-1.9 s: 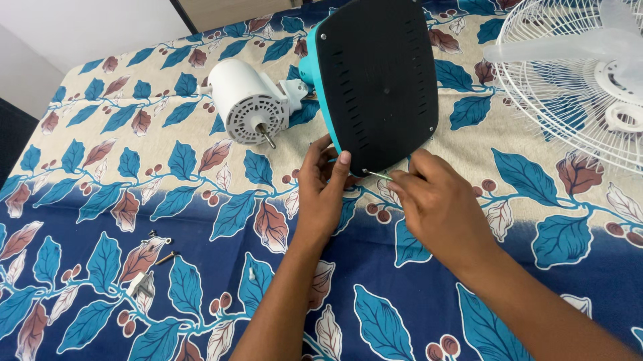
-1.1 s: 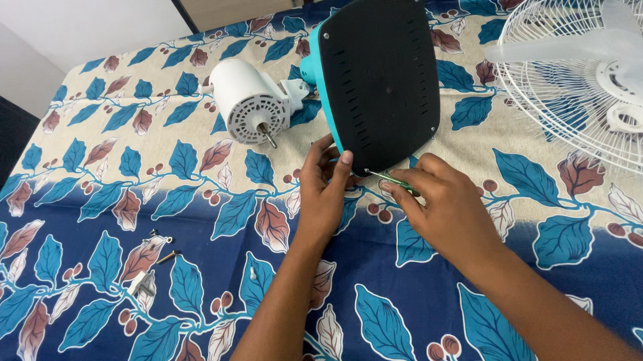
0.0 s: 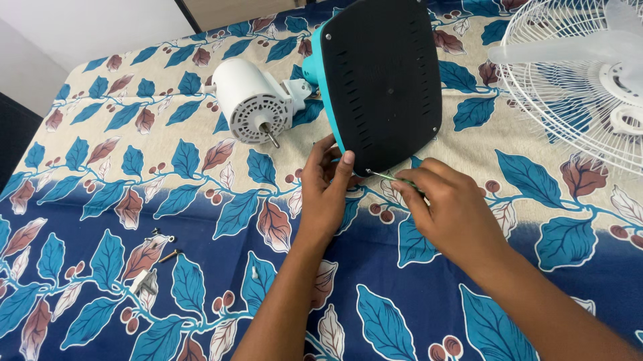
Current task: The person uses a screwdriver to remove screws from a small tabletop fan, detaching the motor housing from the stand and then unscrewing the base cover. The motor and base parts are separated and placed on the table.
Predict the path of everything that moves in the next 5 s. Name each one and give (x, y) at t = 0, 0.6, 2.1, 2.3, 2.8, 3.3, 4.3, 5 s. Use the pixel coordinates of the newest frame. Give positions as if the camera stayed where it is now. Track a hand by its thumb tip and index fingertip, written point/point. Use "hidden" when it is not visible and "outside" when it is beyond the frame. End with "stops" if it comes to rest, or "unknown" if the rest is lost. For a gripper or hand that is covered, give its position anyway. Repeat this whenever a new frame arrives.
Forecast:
green-handled screwdriver: (402, 183) (396, 183) (416, 183) (413, 185) (413, 184) (395, 180) (404, 187) (400, 186)
left hand: (351, 154)/(342, 135) (349, 153)/(341, 134) (376, 181)/(365, 163) (375, 182)/(367, 166) (375, 183)/(368, 168) (373, 180)/(368, 163) stops

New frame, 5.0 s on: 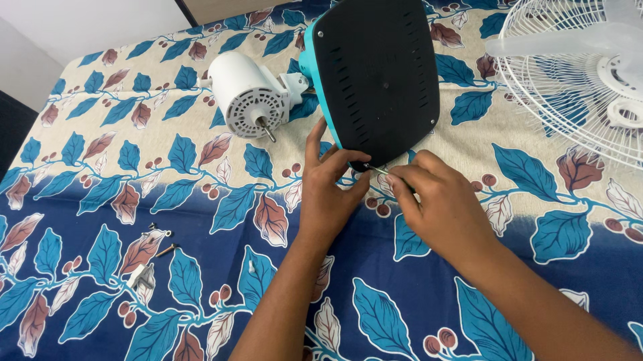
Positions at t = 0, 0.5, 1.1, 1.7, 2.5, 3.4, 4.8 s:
green-handled screwdriver: (399, 178) (392, 174) (392, 174) (393, 173) (408, 177) (416, 169) (419, 175)
left hand: (368, 175)/(365, 157) (369, 175)/(365, 156) (372, 173)/(366, 156) (370, 173)/(366, 156) (367, 172)/(365, 163) (374, 172)/(365, 135) (374, 172)/(365, 134)
right hand: (391, 184)/(393, 175) (397, 182)/(387, 167) (395, 182)/(390, 169) (396, 183)/(391, 168) (398, 182)/(396, 167) (400, 176)/(400, 164) (404, 172)/(410, 154)

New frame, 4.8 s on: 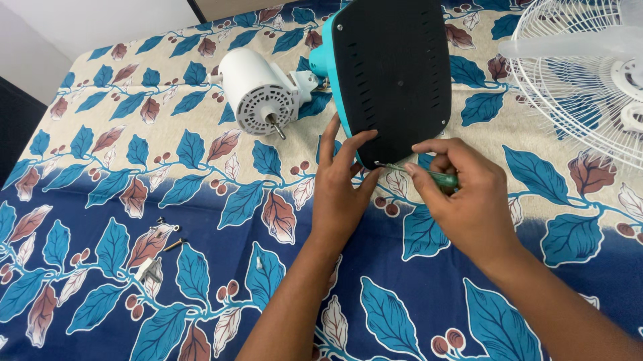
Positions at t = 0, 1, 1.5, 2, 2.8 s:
green-handled screwdriver: (427, 175) (414, 164) (410, 156) (413, 157) (419, 152)
right hand: (412, 172)/(419, 154) (408, 176)/(414, 140) (428, 164)/(427, 143) (425, 167)/(429, 139) (444, 150)/(447, 133)

